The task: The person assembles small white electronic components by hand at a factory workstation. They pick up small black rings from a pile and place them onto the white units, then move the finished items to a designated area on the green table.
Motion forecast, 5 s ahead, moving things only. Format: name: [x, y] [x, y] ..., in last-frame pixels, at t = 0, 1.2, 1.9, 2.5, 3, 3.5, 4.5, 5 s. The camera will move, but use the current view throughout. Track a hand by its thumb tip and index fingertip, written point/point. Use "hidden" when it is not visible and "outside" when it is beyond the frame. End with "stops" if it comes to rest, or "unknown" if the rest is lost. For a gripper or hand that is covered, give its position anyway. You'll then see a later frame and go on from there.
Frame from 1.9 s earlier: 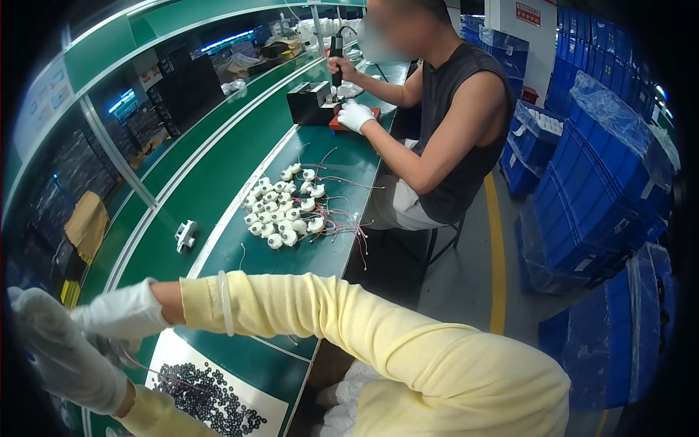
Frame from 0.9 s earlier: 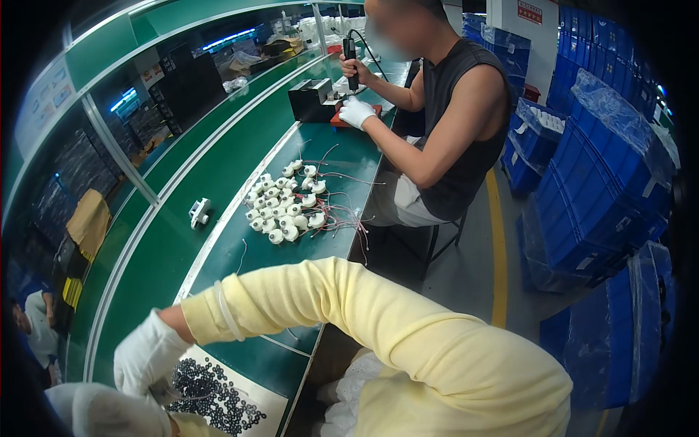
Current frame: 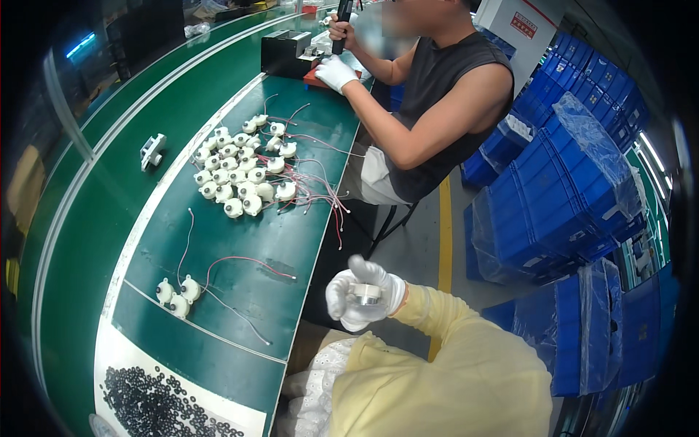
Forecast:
white round motor with wire: [364, 293] [323, 341] [302, 342] [290, 352] [283, 355] [285, 353] [221, 371] [211, 360]
right hand: [361, 252]/[324, 314] [314, 327]/[299, 349] [300, 333]/[280, 344] [298, 363]/[271, 353] [289, 366]/[261, 353] [289, 357]/[264, 348] [215, 368]/[209, 359] [223, 370]/[194, 352]

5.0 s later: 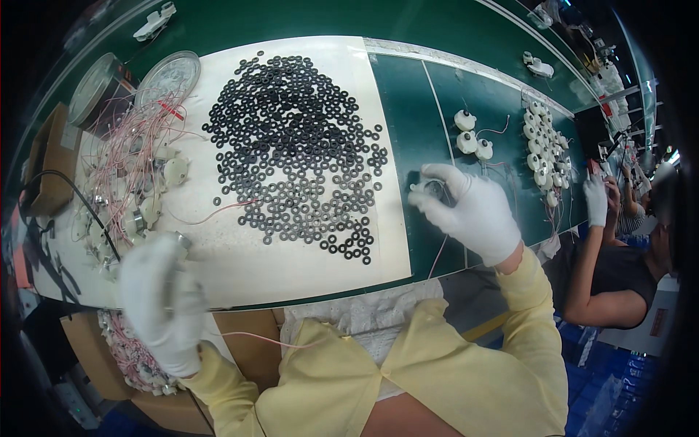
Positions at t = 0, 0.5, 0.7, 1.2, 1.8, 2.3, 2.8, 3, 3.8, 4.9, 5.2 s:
white round motor with wire: [431, 192] [410, 192] [404, 186] [403, 182] [395, 182] [381, 184] [518, 178] [504, 188] [467, 194] [483, 188] [475, 167]
white round motor with wire: [175, 286] [222, 275] [226, 277] [219, 282] [218, 280] [217, 277] [205, 276] [202, 274] [196, 271] [198, 270] [220, 281]
left hand: [190, 285]/[158, 234] [244, 274]/[217, 237] [248, 272]/[219, 232] [235, 277]/[216, 236] [237, 273]/[219, 236] [231, 269]/[219, 236] [216, 266]/[207, 236] [212, 264]/[205, 234] [205, 261]/[197, 231] [205, 260]/[199, 232] [235, 279]/[218, 241]
right hand: [424, 208]/[427, 169] [407, 198]/[403, 180] [402, 180]/[396, 170] [398, 188]/[390, 173] [395, 190]/[385, 169] [387, 194]/[382, 174] [547, 173]/[506, 159] [526, 186]/[502, 175] [479, 182]/[462, 185] [479, 201]/[485, 163] [474, 179]/[480, 174]

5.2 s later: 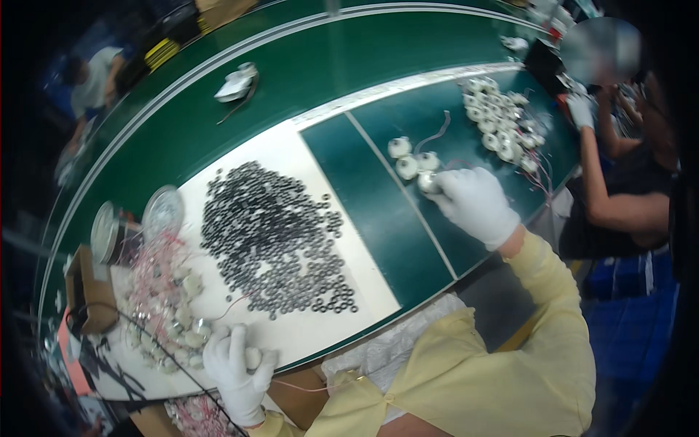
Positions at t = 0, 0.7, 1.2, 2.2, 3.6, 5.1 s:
white round motor with wire: [251, 357] hidden hidden [376, 275] [392, 285] [394, 251]
white round motor with wire: [197, 361] [197, 361] [198, 344] [213, 338] stops
left hand: [265, 353]/[240, 328] [330, 349]/[331, 360] [218, 337]/[198, 328] [214, 341]/[201, 330] [216, 337]/[206, 321] [212, 342]/[203, 324]
right hand: [434, 194]/[437, 186] [331, 373]/[279, 336] [504, 310]/[490, 340] [389, 279]/[369, 264] [392, 290]/[388, 270] [405, 268]/[388, 171]

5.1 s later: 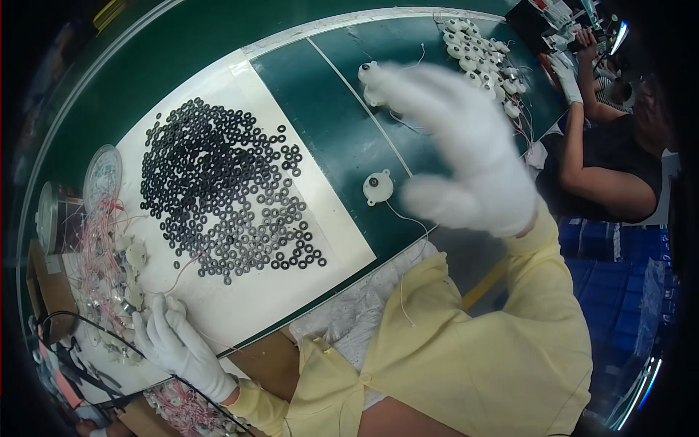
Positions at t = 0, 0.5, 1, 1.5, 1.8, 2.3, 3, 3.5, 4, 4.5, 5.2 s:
white round motor with wire: [378, 187] [375, 191] [428, 103] [414, 95] hidden hidden hidden hidden [415, 97] stops
white round motor with wire: [171, 309] [170, 311] [172, 313] hidden hidden hidden hidden hidden hidden [451, 273] [536, 251]
left hand: [169, 318]/[156, 298] [166, 319]/[153, 300] [174, 314]/[153, 300] [134, 341]/[112, 338] [121, 330]/[98, 328] [112, 331]/[94, 337] [145, 325]/[126, 330] [210, 337]/[202, 327] [361, 362]/[320, 344] [172, 301]/[140, 293] [159, 304]/[126, 287]
right hand: [394, 209]/[368, 86] [370, 216]/[375, 169] [436, 114]/[416, 80] [433, 99]/[425, 89] [358, 119]/[360, 51] [380, 90]/[373, 35] [580, 104]/[579, 90] [646, 118]/[636, 103] [342, 300]/[304, 309] [425, 239]/[383, 282] [538, 247]/[492, 244]

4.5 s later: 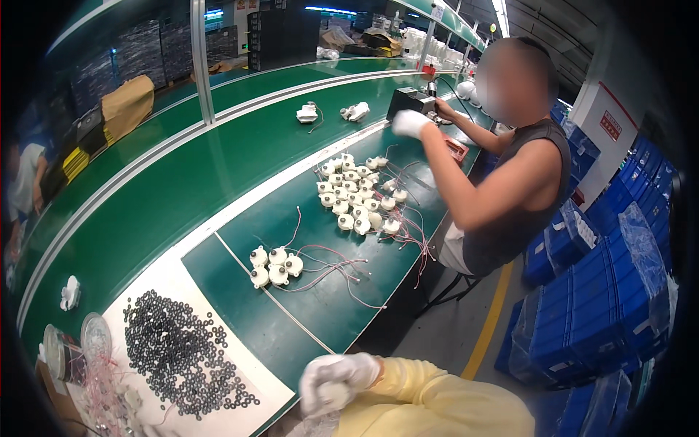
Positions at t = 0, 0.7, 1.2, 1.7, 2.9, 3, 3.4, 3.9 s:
white round motor with wire: [333, 393] [420, 350] [390, 340] [285, 352] [269, 355] [269, 355] [269, 355] [292, 351]
left hand: [165, 430]/[140, 422] [155, 430]/[129, 416] [159, 436]/[132, 425] outside/[138, 434] outside/[131, 427] outside/[130, 424] outside/[130, 430] outside
right hand: [317, 373]/[303, 407] [443, 336]/[398, 353] [396, 347]/[380, 338] [294, 366]/[284, 343] [568, 412]/[511, 423] [575, 406]/[504, 417] [537, 413]/[455, 425] [289, 360]/[284, 336]

